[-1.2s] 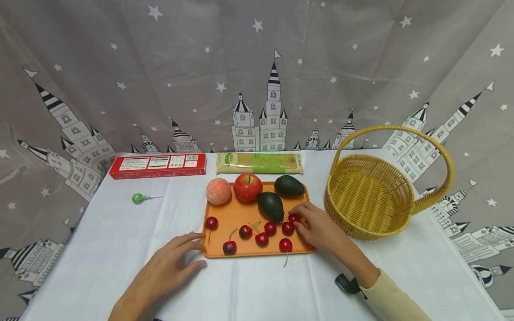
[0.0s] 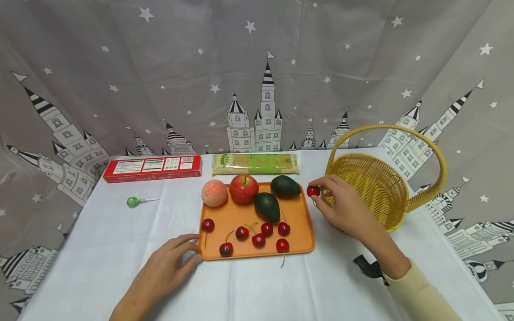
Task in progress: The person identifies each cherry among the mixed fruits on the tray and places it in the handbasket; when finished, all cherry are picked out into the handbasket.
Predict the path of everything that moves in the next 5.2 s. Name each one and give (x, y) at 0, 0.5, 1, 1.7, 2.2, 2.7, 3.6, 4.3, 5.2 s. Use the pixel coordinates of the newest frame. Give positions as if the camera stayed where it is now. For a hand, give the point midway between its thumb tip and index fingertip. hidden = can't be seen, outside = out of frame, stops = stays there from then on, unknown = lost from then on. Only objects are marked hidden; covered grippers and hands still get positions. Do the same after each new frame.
red cherry: (313, 191) (329, 180) (341, 181) (342, 185) stops
right hand: (302, 193) (319, 181) (329, 181) (331, 186) (330, 186) (330, 187) (329, 184) (303, 206) (279, 226)

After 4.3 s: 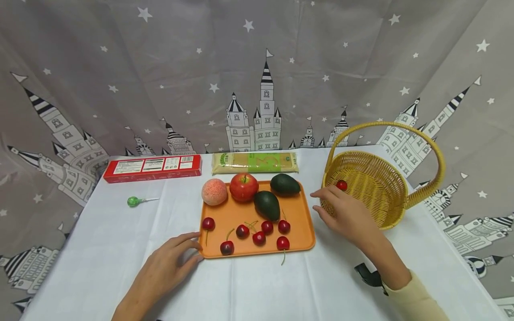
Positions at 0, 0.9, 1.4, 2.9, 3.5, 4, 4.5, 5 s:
red cherry: (284, 226) (284, 226) (283, 227) (307, 205) (328, 191) (339, 189) (348, 188) (355, 184)
right hand: (302, 203) (279, 224) (274, 228) (296, 210) (318, 195) (329, 193) (339, 190) (344, 186)

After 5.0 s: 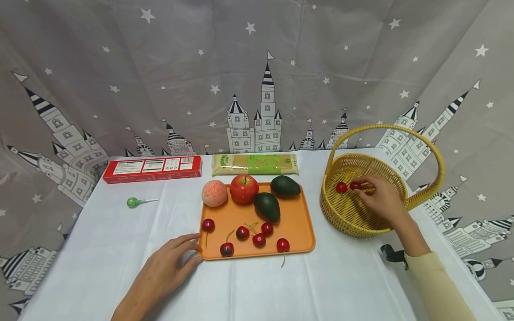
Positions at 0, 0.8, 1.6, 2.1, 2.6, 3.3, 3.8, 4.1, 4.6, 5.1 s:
right hand: (344, 188) (344, 185) (342, 184) (344, 182) (336, 185) (314, 202) (294, 224) (285, 232) (274, 245) (272, 248)

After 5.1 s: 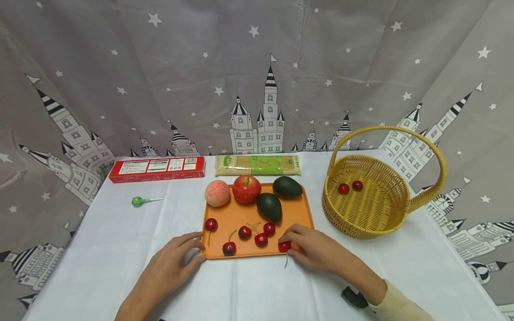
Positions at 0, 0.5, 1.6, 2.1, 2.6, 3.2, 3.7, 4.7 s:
red cherry: (284, 245) (287, 242) (324, 202) (341, 195) (350, 193) (356, 190) stops
right hand: (274, 248) (277, 245) (314, 208) (331, 200) (342, 196) stops

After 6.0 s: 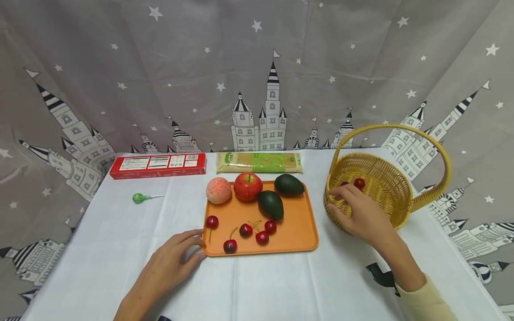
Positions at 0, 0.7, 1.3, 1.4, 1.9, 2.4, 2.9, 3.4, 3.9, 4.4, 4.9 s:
red cherry: (271, 226) (271, 226) (271, 226) (271, 226) (269, 229) (269, 231) (268, 233) (275, 224) (286, 220) (291, 220) (301, 220)
red cherry: (262, 238) (262, 238) (262, 238) (262, 238) (262, 238) (261, 242) (261, 245) (265, 245) (270, 236) stops
right hand: (319, 202) (279, 224) (267, 231) (265, 231) (260, 234) (259, 236) (258, 237) (264, 230) (274, 225) (279, 225) (289, 225)

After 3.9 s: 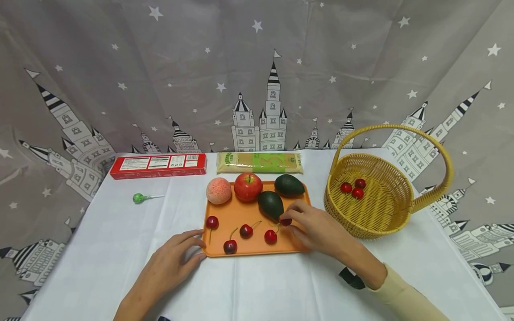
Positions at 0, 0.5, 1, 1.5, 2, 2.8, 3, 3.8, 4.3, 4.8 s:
red cherry: (286, 220) (292, 220) (302, 220) (311, 219) (314, 216) (319, 213) (327, 205) (352, 191) (349, 194) (346, 194)
red cherry: (271, 236) (271, 235) (273, 235) (281, 232) (286, 229) (292, 225) stops
right hand: (274, 226) (280, 226) (290, 226) (298, 223) (300, 220) (305, 215) (314, 208) (338, 194) (335, 194) (332, 195)

